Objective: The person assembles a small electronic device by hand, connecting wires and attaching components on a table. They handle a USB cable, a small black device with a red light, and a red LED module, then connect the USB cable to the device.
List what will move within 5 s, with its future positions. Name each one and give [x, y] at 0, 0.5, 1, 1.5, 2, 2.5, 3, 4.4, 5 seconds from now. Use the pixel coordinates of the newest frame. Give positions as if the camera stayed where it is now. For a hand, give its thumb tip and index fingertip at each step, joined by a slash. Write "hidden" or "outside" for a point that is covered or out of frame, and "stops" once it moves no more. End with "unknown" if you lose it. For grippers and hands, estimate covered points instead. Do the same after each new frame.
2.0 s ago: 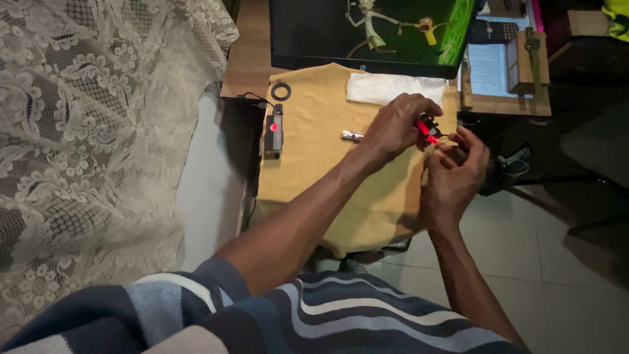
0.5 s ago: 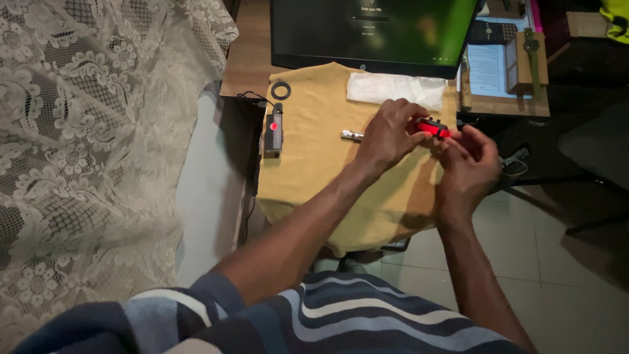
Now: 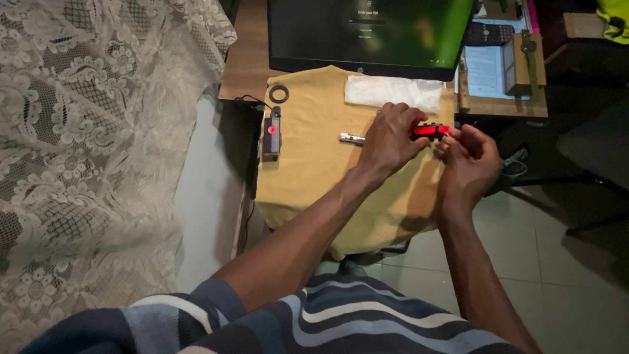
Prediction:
left hand: [426, 142]/[422, 119] [429, 141]/[425, 116] [427, 143]/[424, 114] [425, 145]/[425, 114] [421, 146]/[425, 114] [397, 157]/[395, 126] [346, 160]/[340, 155] [248, 147]/[252, 147] [251, 151]/[256, 151]
right hand: [449, 139]/[463, 127] [450, 137]/[464, 125] [451, 135]/[458, 122] [450, 139]/[459, 124] [453, 142]/[464, 129] [476, 142]/[475, 139] [413, 147]/[401, 155] [319, 136]/[315, 143] [314, 135]/[317, 150]

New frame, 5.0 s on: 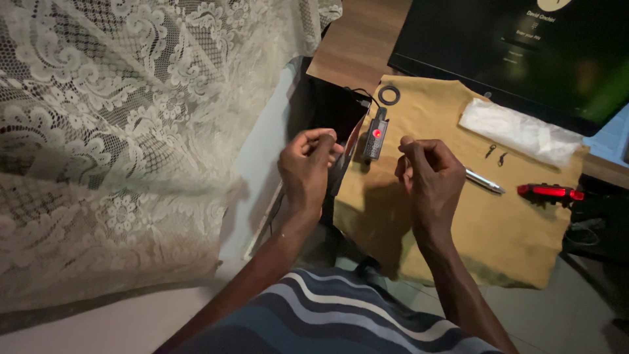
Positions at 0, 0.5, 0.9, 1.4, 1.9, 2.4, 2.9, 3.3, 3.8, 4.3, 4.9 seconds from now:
small black device with indicator light and strap: [375, 139] [375, 139] [373, 136] [370, 129] [365, 125] [362, 124] [360, 123] [360, 122] [359, 122] [364, 118] [401, 150]
short black USB cable: [365, 90] [365, 90] [365, 90] [365, 90] [355, 87] [351, 86] [347, 86] [346, 85] [341, 87] [343, 75] [356, 84]
left hand: [332, 133]/[333, 134] [336, 127]/[338, 125] [343, 122]/[344, 124] [352, 106]/[355, 108] [364, 101]/[361, 101] [362, 100]/[360, 100] [359, 101]/[357, 100] [357, 100]/[355, 100] [346, 94]/[346, 94] [348, 96]/[345, 96] [349, 103]/[352, 99]
right hand: [408, 138]/[403, 153] [402, 139]/[401, 143] [380, 133]/[404, 126] [362, 137]/[397, 118] [363, 133]/[392, 115] [359, 132]/[389, 114] [359, 133]/[385, 116] [357, 132]/[384, 116] [358, 133]/[382, 116] [366, 125]/[391, 108] [425, 135]/[411, 140]

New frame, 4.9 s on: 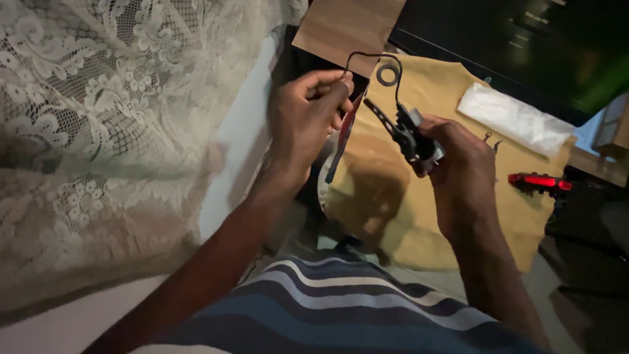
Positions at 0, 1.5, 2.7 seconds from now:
small black device with indicator light and strap: [418, 141] [485, 175] [489, 187]
short black USB cable: [376, 55] [434, 82] [457, 92]
left hand: [349, 82]/[350, 77] [462, 156]/[449, 142] [462, 168]/[453, 149]
right hand: [434, 123]/[416, 127] [504, 149]/[476, 163] [502, 160]/[458, 164]

